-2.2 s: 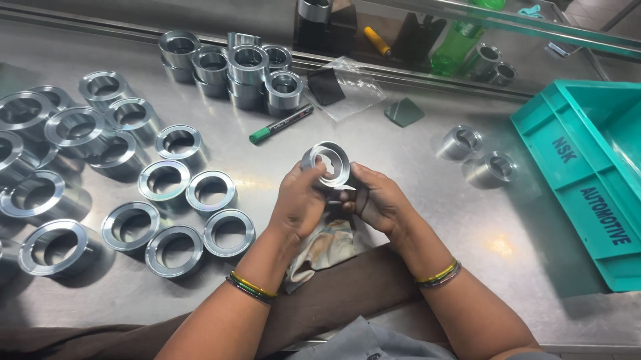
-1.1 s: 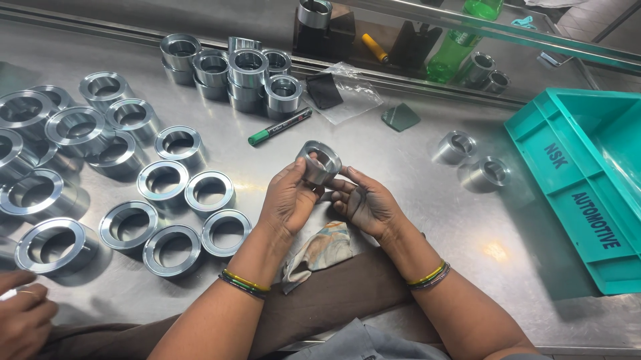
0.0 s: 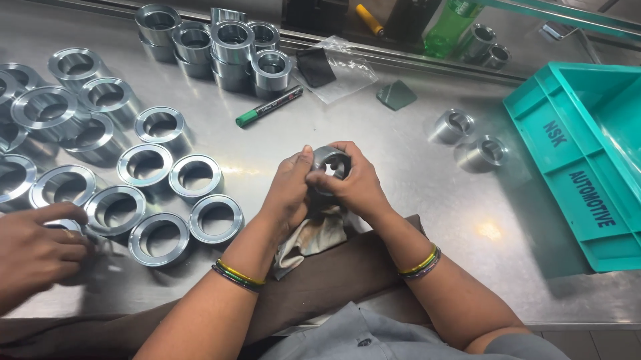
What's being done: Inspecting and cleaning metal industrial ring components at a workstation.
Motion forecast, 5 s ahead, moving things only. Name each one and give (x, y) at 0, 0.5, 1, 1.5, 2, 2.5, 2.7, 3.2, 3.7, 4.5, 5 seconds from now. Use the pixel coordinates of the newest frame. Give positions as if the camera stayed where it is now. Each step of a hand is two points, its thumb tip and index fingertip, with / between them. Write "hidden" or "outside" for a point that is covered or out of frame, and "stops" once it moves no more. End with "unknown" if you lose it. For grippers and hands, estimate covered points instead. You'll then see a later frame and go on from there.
steel ring: (330, 168) (307, 161) (303, 170) (297, 164) (302, 171) (408, 162) (414, 160) (429, 156) stops
steel ring: (195, 179) (195, 179) (195, 179) (195, 179) (195, 179) (188, 179) (250, 145) (301, 143) (327, 157) (339, 163) (340, 162)
left hand: (305, 146)/(321, 161) (277, 143)/(302, 151) (265, 132)/(313, 144) (260, 130)/(306, 137) (281, 144)/(306, 148) (280, 158)/(257, 147) (303, 161)/(287, 136) (317, 155)/(313, 149) (334, 183)/(330, 154) (340, 190)/(336, 154) (339, 191)/(336, 155)
right hand: (316, 173)/(327, 152) (321, 171)/(317, 153) (307, 187)/(300, 162) (346, 169)/(358, 188) (306, 208)/(305, 177) (401, 171)/(409, 163) (386, 151)/(390, 142) (340, 168)/(328, 164) (343, 162)/(331, 150) (349, 161)/(338, 145) (358, 153)/(339, 151)

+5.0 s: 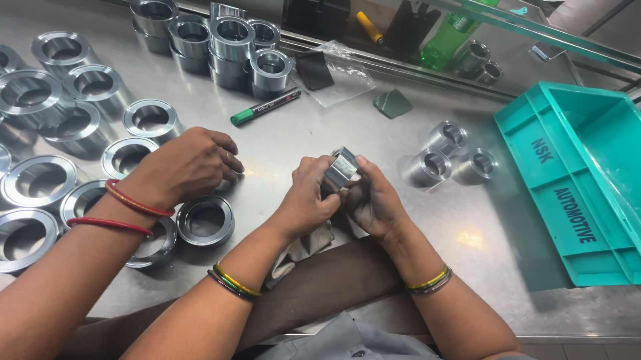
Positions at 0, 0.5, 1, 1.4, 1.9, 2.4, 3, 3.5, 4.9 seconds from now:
steel ring: (340, 169) (335, 168) (321, 169) (299, 164) (306, 173) (374, 148) (385, 145) stops
steel ring: hidden (186, 170) (186, 170) (186, 170) (186, 170) (208, 167) (304, 151) (341, 171) (339, 173)
left hand: (336, 198)/(335, 162) (332, 191)/(335, 164) (289, 136)/(319, 161) (269, 142)/(312, 144) (268, 135)/(315, 144) (294, 164)/(274, 137) (316, 168)/(313, 148) (332, 199)/(339, 165) (334, 199)/(337, 162)
right hand: (359, 161)/(338, 158) (351, 161)/(337, 150) (341, 157)/(330, 160) (322, 193)/(312, 168) (315, 203)/(310, 180) (373, 156)/(371, 144) (344, 164)/(335, 154) (359, 148)/(333, 152) (345, 165)/(338, 147)

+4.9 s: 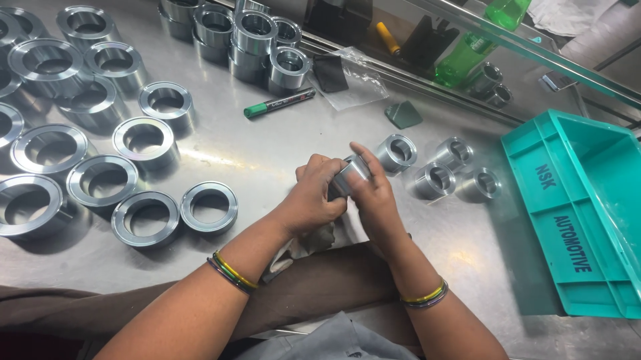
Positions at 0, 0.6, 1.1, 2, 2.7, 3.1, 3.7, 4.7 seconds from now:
steel ring: (396, 153) (396, 153) (396, 153) (396, 153) (396, 153) (396, 153) (422, 148) (435, 150)
steel ring: (351, 177) (355, 180) (329, 164) (313, 172) (327, 180) (395, 192) hidden (426, 175)
steel ring: hidden hidden hidden (210, 158) (210, 158) (207, 161) (292, 161) (363, 184)
left hand: (340, 203)/(346, 166) (340, 206)/(350, 172) (305, 143)/(325, 154) (269, 132)/(323, 142) (301, 141)/(329, 150) (289, 163)/(266, 145) (310, 186)/(301, 163) (341, 212)/(353, 176)
right hand: (355, 170)/(348, 152) (370, 155)/(342, 161) (354, 172)/(337, 174) (332, 187)/(325, 162) (330, 208)/(332, 190) (385, 199)/(396, 185) (389, 161)/(409, 138) (365, 169)/(347, 164)

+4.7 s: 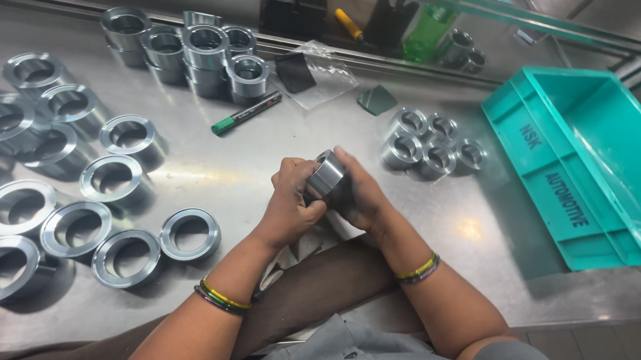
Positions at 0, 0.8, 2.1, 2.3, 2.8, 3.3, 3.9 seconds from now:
steel ring: (325, 175) (323, 179) (307, 170) (304, 170) (273, 170) (282, 174) (288, 175)
left hand: (319, 205)/(323, 167) (320, 208)/(323, 170) (300, 167)/(304, 162) (281, 154)/(298, 164) (238, 155)/(280, 149) (223, 145)/(287, 145) (238, 147)/(276, 148)
right hand: (333, 158)/(318, 157) (335, 156)/(312, 158) (335, 158)/(317, 166) (330, 161)/(314, 168) (295, 195)/(280, 173) (414, 140)/(376, 135) (297, 203)/(294, 184)

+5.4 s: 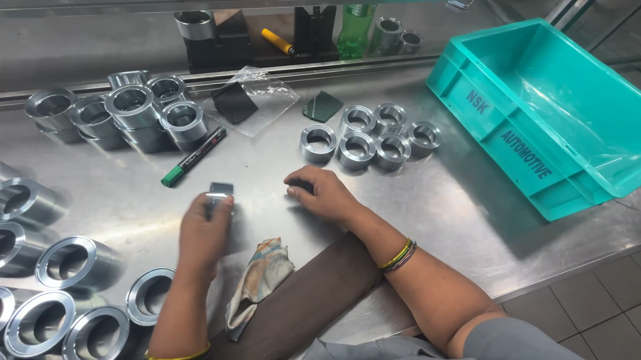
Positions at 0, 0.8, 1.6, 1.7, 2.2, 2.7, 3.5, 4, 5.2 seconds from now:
steel ring: (219, 199) (276, 206) (270, 206) (268, 204) (272, 206) (271, 207) (257, 205) (242, 209) (381, 190)
left hand: (233, 205)/(220, 199) (276, 240)/(270, 197) (274, 237)/(268, 197) (271, 234)/(266, 197) (275, 237)/(268, 199) (273, 238)/(267, 199) (220, 200)/(240, 207) (199, 205)/(240, 185) (208, 215)/(214, 204)
right hand: (291, 194)/(288, 183) (281, 178)/(260, 191) (277, 183)/(257, 191) (269, 200)/(257, 180) (279, 182)/(258, 195) (268, 206)/(258, 188) (275, 195)/(264, 201) (268, 234)/(246, 223) (332, 241)/(324, 220)

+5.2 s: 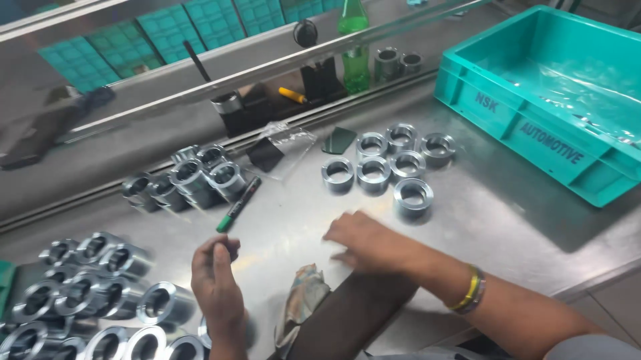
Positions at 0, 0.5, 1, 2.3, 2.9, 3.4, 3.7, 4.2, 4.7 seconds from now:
steel ring: (205, 332) (205, 332) (205, 332) (247, 246) (275, 245) (271, 243) (273, 248) (254, 249) (261, 249)
stained cloth rag: (303, 300) (322, 198) hidden (298, 315) (298, 315) (298, 315) (298, 315) (295, 319) (261, 249)
right hand: (337, 259)/(326, 240) (336, 189)/(334, 173) (330, 152)/(331, 141) (263, 227)/(250, 249) (277, 228)/(265, 240) (269, 247)/(263, 230) (285, 225)/(277, 247) (297, 314)/(284, 308) (263, 251)/(256, 241)

